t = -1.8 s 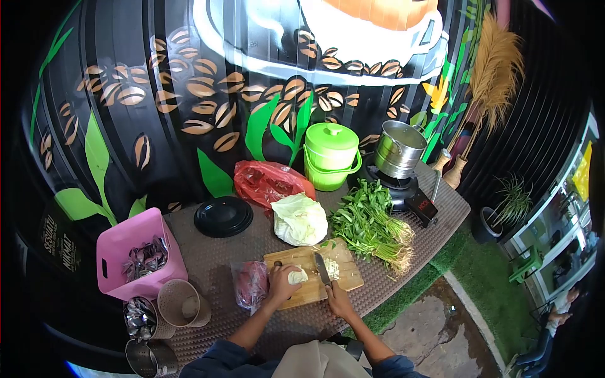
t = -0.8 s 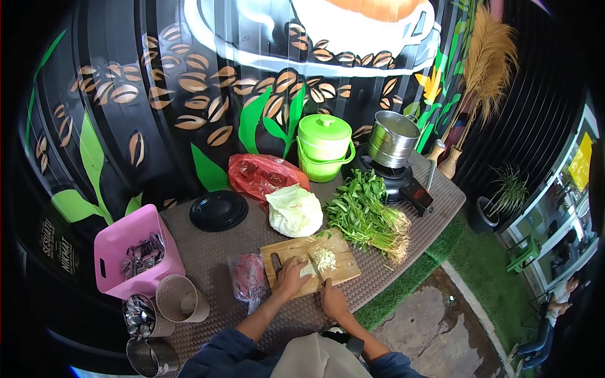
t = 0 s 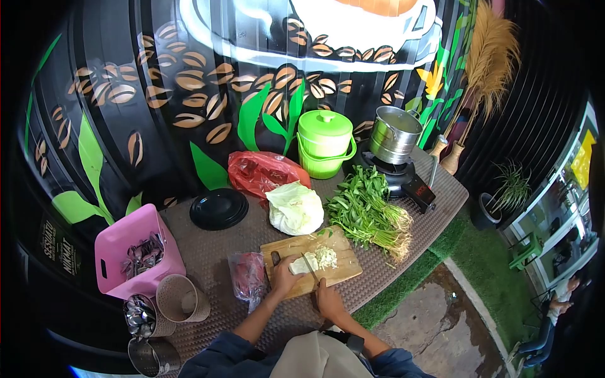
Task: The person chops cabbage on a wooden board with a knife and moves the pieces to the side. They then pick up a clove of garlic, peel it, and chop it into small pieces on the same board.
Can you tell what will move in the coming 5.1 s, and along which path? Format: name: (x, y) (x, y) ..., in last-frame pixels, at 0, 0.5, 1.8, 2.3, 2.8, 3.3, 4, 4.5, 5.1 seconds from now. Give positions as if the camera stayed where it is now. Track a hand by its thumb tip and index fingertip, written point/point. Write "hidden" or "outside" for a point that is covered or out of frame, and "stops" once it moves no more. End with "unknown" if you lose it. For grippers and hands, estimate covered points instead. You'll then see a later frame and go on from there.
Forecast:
kitchen knife with steel blade: (313, 270) (308, 270) (336, 266) (325, 268) (319, 268) (317, 268) (310, 265) stops
small pale cabbage piece: (302, 265) (300, 266) (313, 263) (313, 259) (305, 264) (301, 265) stops
left hand: (306, 274)/(298, 257) (302, 275)/(296, 260) (314, 269)/(317, 254) (314, 265)/(306, 259) stops
right hand: (317, 289)/(323, 286) (317, 286)/(320, 281) (339, 281)/(344, 279) (329, 284)/(335, 282) (324, 286)/(330, 284) (320, 281)/(326, 278) (317, 283)/(322, 276) (317, 276)/(322, 272) (317, 282)/(322, 279)

